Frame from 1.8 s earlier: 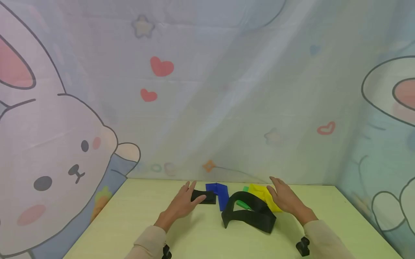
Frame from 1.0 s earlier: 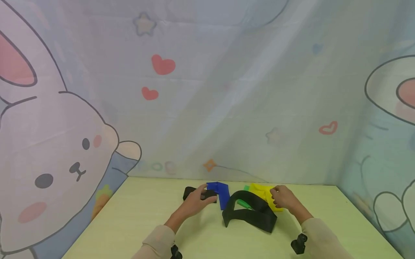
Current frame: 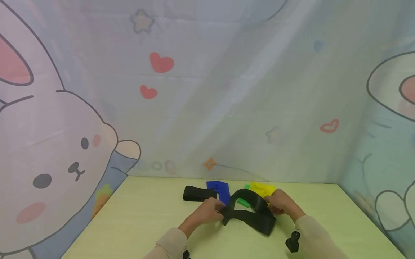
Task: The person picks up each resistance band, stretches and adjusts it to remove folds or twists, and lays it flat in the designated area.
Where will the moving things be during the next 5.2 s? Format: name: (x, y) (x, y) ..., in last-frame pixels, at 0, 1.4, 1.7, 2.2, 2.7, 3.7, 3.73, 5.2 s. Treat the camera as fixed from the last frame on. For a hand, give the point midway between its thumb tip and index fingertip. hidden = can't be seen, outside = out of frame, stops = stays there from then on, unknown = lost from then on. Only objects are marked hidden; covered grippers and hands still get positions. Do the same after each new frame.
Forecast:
black resistance band: (250, 214) (248, 215) (247, 215) (247, 220) (247, 217) (244, 213) (244, 213) (225, 215)
left hand: (222, 209) (222, 209) (222, 204) (219, 211) (220, 216) (225, 228) (225, 228) (210, 241)
right hand: (262, 198) (263, 197) (266, 191) (268, 189) (267, 184) (260, 179) (260, 178) (236, 174)

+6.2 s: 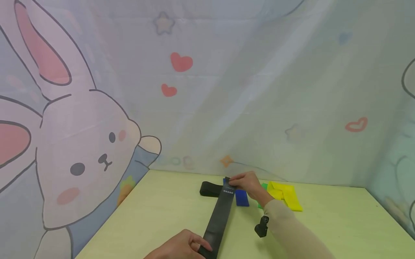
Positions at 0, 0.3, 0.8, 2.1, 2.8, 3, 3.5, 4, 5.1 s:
black resistance band: (219, 217) (215, 219) (211, 221) (204, 229) (205, 232) (205, 233) (204, 235) stops
left hand: (207, 245) (203, 248) (199, 252) outside outside stops
right hand: (227, 178) (223, 179) (217, 184) (209, 192) (210, 195) (210, 196) stops

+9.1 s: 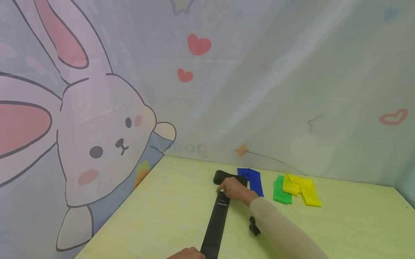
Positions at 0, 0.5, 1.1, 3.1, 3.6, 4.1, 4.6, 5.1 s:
right hand: (220, 187) (221, 187) (221, 188) (221, 187) (221, 187) (222, 186) (228, 178) (235, 174)

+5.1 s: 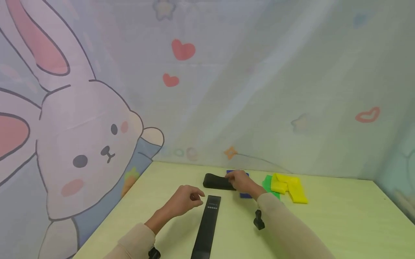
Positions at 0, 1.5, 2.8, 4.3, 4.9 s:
left hand: (202, 196) (221, 179) (225, 179) (216, 173) (214, 168)
right hand: (224, 176) (235, 179) (232, 180) (230, 182) (228, 185)

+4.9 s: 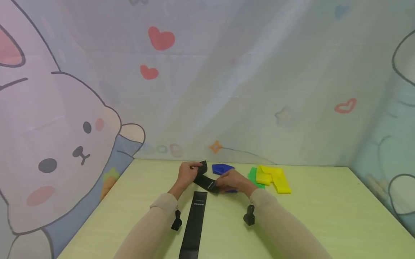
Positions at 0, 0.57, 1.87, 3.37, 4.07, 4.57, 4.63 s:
black resistance band: (202, 178) (204, 183) (218, 194) (215, 228) (215, 231) stops
left hand: (200, 164) (199, 159) (205, 151) (214, 186) stops
right hand: (214, 180) (219, 190) (228, 224) outside stops

